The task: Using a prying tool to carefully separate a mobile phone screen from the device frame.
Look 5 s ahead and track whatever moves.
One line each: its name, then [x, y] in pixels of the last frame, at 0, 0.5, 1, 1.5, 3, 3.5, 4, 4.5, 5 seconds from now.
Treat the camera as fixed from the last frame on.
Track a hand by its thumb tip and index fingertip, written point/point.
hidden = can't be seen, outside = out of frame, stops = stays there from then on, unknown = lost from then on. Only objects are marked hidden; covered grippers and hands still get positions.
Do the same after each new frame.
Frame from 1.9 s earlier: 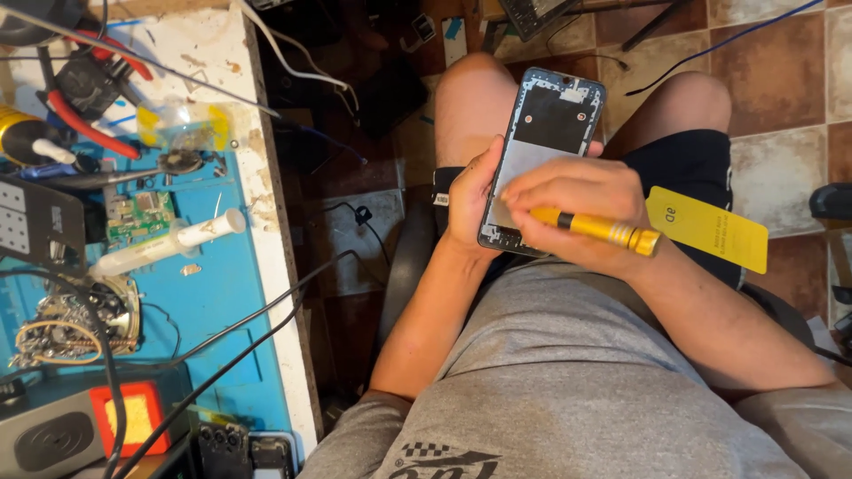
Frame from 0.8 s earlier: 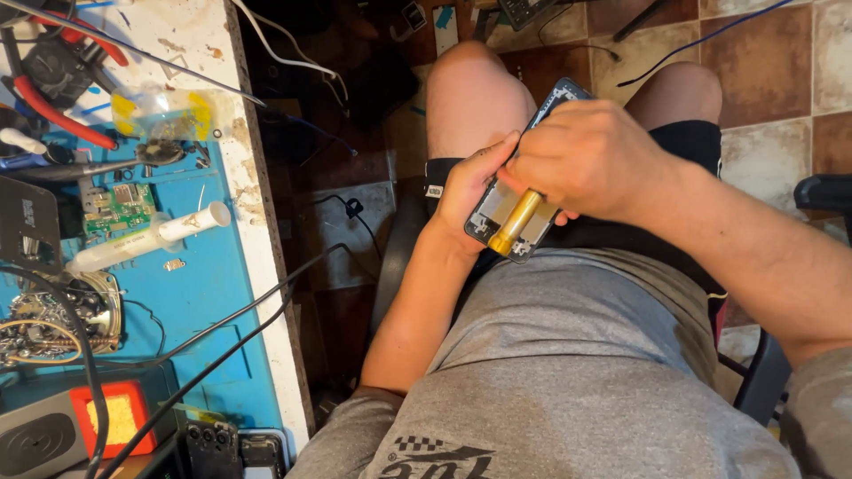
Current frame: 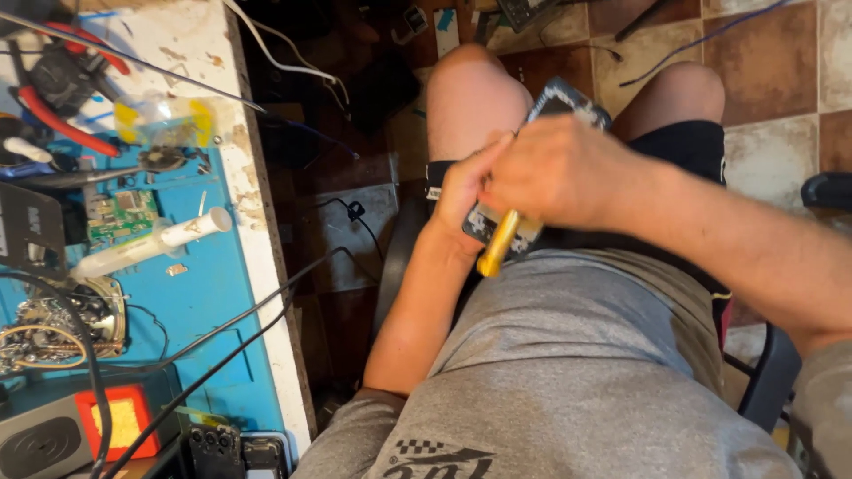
black phone frame with silver plate: [532, 166] [532, 162] [536, 160] [534, 179] [537, 144] [547, 158] [550, 176] [558, 153] [552, 187]
gold precision screwdriver: [503, 237] [602, 189] [482, 251] [633, 119] [627, 121] [641, 139] [642, 155] [660, 141] [650, 164]
left hand: [503, 142]/[529, 149] [499, 130]/[550, 146] [494, 133]/[533, 148] [513, 145]/[578, 156] [552, 171]/[551, 141] [567, 182]/[556, 159] [549, 195]/[556, 130] [547, 188]/[569, 160] [545, 230]/[554, 91]
right hand: [482, 187]/[512, 196] [588, 155]/[552, 146] [520, 244]/[503, 239] [637, 115]/[585, 97] [577, 152]/[588, 126] [585, 169]/[603, 144] [594, 174]/[603, 154] [612, 153]/[613, 138] [600, 174]/[599, 159]

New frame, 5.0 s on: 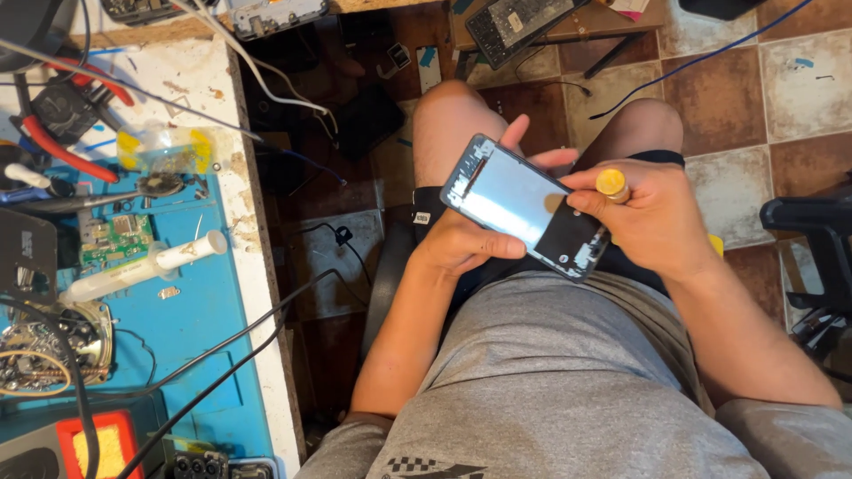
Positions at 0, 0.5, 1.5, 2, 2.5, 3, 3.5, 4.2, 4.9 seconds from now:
black phone frame with silver plate: [527, 208] [543, 211] [497, 212] [497, 211] [494, 211] [500, 213] [493, 209] [489, 204] [487, 203]
gold precision screwdriver: [614, 186] [780, 175] [563, 226] [565, 224] [564, 223] [563, 211] [567, 225] [559, 224] [567, 232]
left hand: [522, 246]/[526, 122] [540, 254]/[539, 178] [541, 247]/[515, 171] [539, 246]/[516, 170] [538, 248]/[515, 170] [537, 248]/[504, 156] [539, 248]/[515, 166] [535, 245]/[513, 168] [530, 245]/[515, 170]
right hand: [570, 196]/[569, 182] [712, 140]/[697, 173] [500, 206]/[496, 199] [497, 198]/[495, 197] [497, 198]/[495, 203] [493, 191]/[491, 193] [490, 200]/[490, 209] [489, 200]/[488, 210] [483, 216]/[483, 221]

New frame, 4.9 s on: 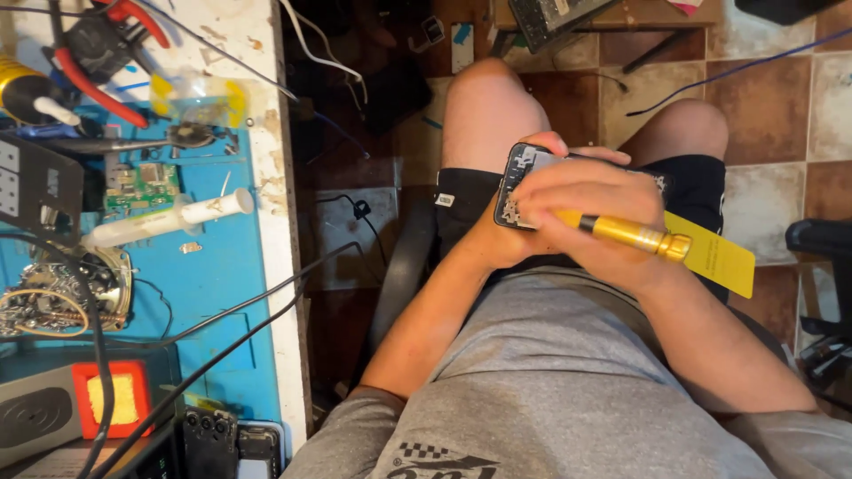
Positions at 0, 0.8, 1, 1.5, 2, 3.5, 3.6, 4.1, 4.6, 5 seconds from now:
gold precision screwdriver: [610, 228] [612, 218] [611, 227] [604, 228] [608, 222] [607, 200] [611, 200] [613, 200] [613, 203] [613, 208]
left hand: [566, 237]/[559, 156] [594, 261]/[574, 145] [579, 257]/[567, 143] [586, 262]/[569, 136] [570, 251]/[552, 150] [578, 238]/[563, 170] [577, 239]/[563, 170] [574, 238]/[560, 167] [570, 239]/[555, 166] [569, 244]/[551, 149]
right hand: [520, 202]/[520, 207] [526, 210]/[528, 213] [517, 209]/[520, 211] [513, 209]/[518, 212] [522, 189]/[524, 190] [529, 162]/[533, 164] [533, 160]/[536, 164] [536, 155]/[544, 157] [530, 165]/[532, 168] [527, 173]/[534, 176]

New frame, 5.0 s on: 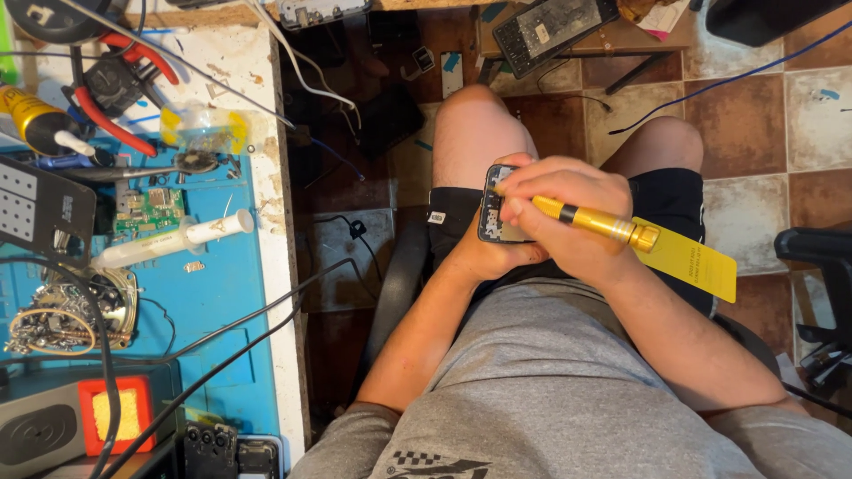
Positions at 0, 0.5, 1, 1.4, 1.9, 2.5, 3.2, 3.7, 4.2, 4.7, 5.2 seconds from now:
black phone frame with silver plate: [511, 213] [512, 212] [507, 210] [504, 206] [547, 222] [564, 272] [564, 263] stops
gold precision screwdriver: [584, 218] [585, 209] [584, 218] [578, 221] [610, 207] [523, 265] [557, 218] [576, 203] [572, 212] [580, 210] [579, 220]
left hand: [553, 256]/[532, 168] [543, 245]/[527, 170] [553, 255]/[534, 166] [555, 261]/[534, 169] [545, 264]/[550, 207] [546, 290]/[550, 253] [550, 306]/[560, 251] [573, 316]/[586, 254] [561, 309]/[578, 248] [567, 310]/[584, 241] [564, 313]/[586, 238]
right hand: [506, 189]/[511, 191] [505, 184]/[510, 185] [498, 198]/[504, 203] [492, 213]/[498, 213] [540, 173]/[543, 188] [508, 219]/[519, 217] [519, 206]/[560, 208] [535, 205]/[576, 211] [533, 210]/[577, 213] stops

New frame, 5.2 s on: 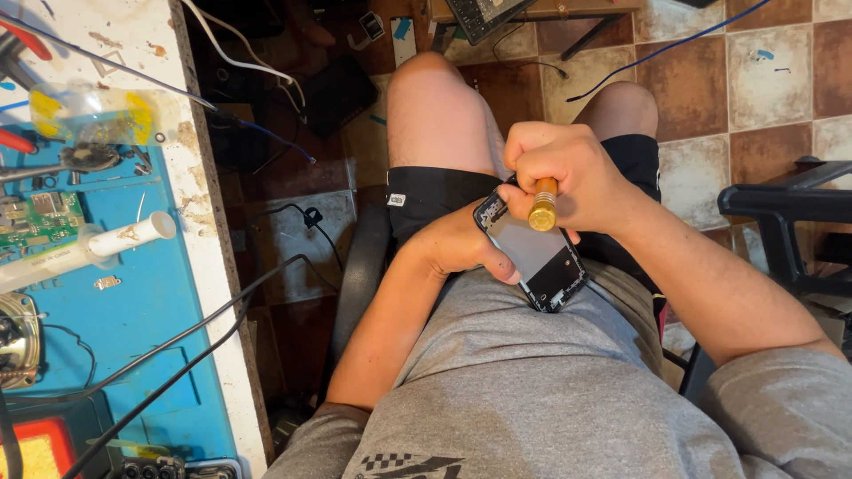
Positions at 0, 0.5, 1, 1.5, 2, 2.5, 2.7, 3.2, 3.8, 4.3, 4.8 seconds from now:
black phone frame with silver plate: [531, 245] [532, 245] [531, 241] [525, 240] [528, 242] [525, 240] [525, 237] [527, 245] [526, 227] [510, 208] [513, 212]
gold precision screwdriver: [545, 202] [560, 193] [596, 158] [578, 191] [522, 228] [589, 165] [563, 188] [520, 229] [626, 197] [586, 206] [588, 216]
left hand: [533, 294]/[551, 215] [537, 301]/[559, 216] [535, 298]/[558, 218] [529, 305]/[561, 214] [519, 288]/[533, 229] [517, 292]/[544, 223] [508, 280]/[553, 211] [509, 281]/[536, 231] [510, 269]/[537, 189] [519, 247]/[523, 157] [518, 255]/[528, 156]
right hand: [499, 189]/[549, 198] [506, 184]/[556, 194] [511, 174]/[562, 181] [530, 146]/[529, 147] [501, 170]/[531, 176] [524, 147]/[541, 156] [535, 140]/[518, 133] [505, 165]/[521, 174] [571, 147]/[582, 174] [506, 177]/[508, 169] [527, 178]/[524, 170]

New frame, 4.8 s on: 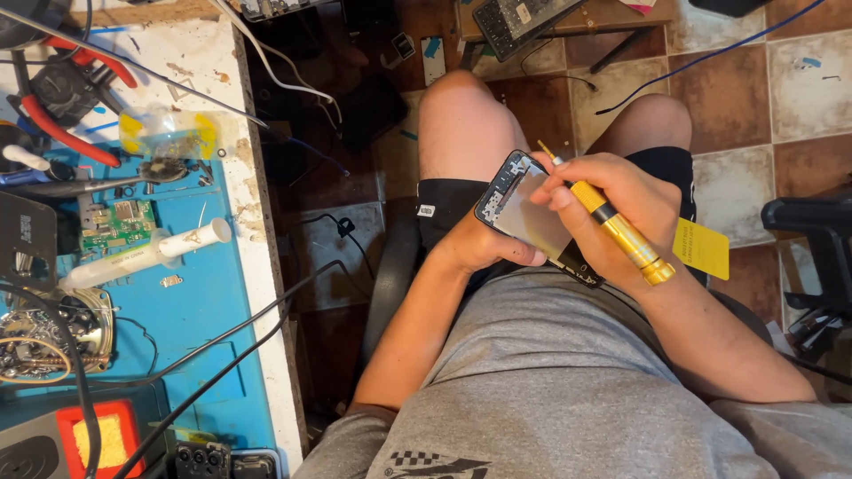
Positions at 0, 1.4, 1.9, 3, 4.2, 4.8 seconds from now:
black phone frame with silver plate: [539, 221] [534, 228] [536, 231] [526, 220] [515, 220] [507, 214]
gold precision screwdriver: [614, 224] [585, 251] [585, 248] [575, 257] [578, 244] [569, 252]
left hand: [544, 262]/[555, 167] [540, 272]/[565, 178] [561, 283]/[570, 174] [560, 284]/[575, 182] [558, 282]/[575, 192] [557, 278]/[574, 196]
right hand: [553, 187]/[550, 179] [538, 212]/[538, 194] [533, 211]/[533, 196] [528, 214]/[528, 204] [525, 208]/[524, 196] [511, 222]/[510, 211]

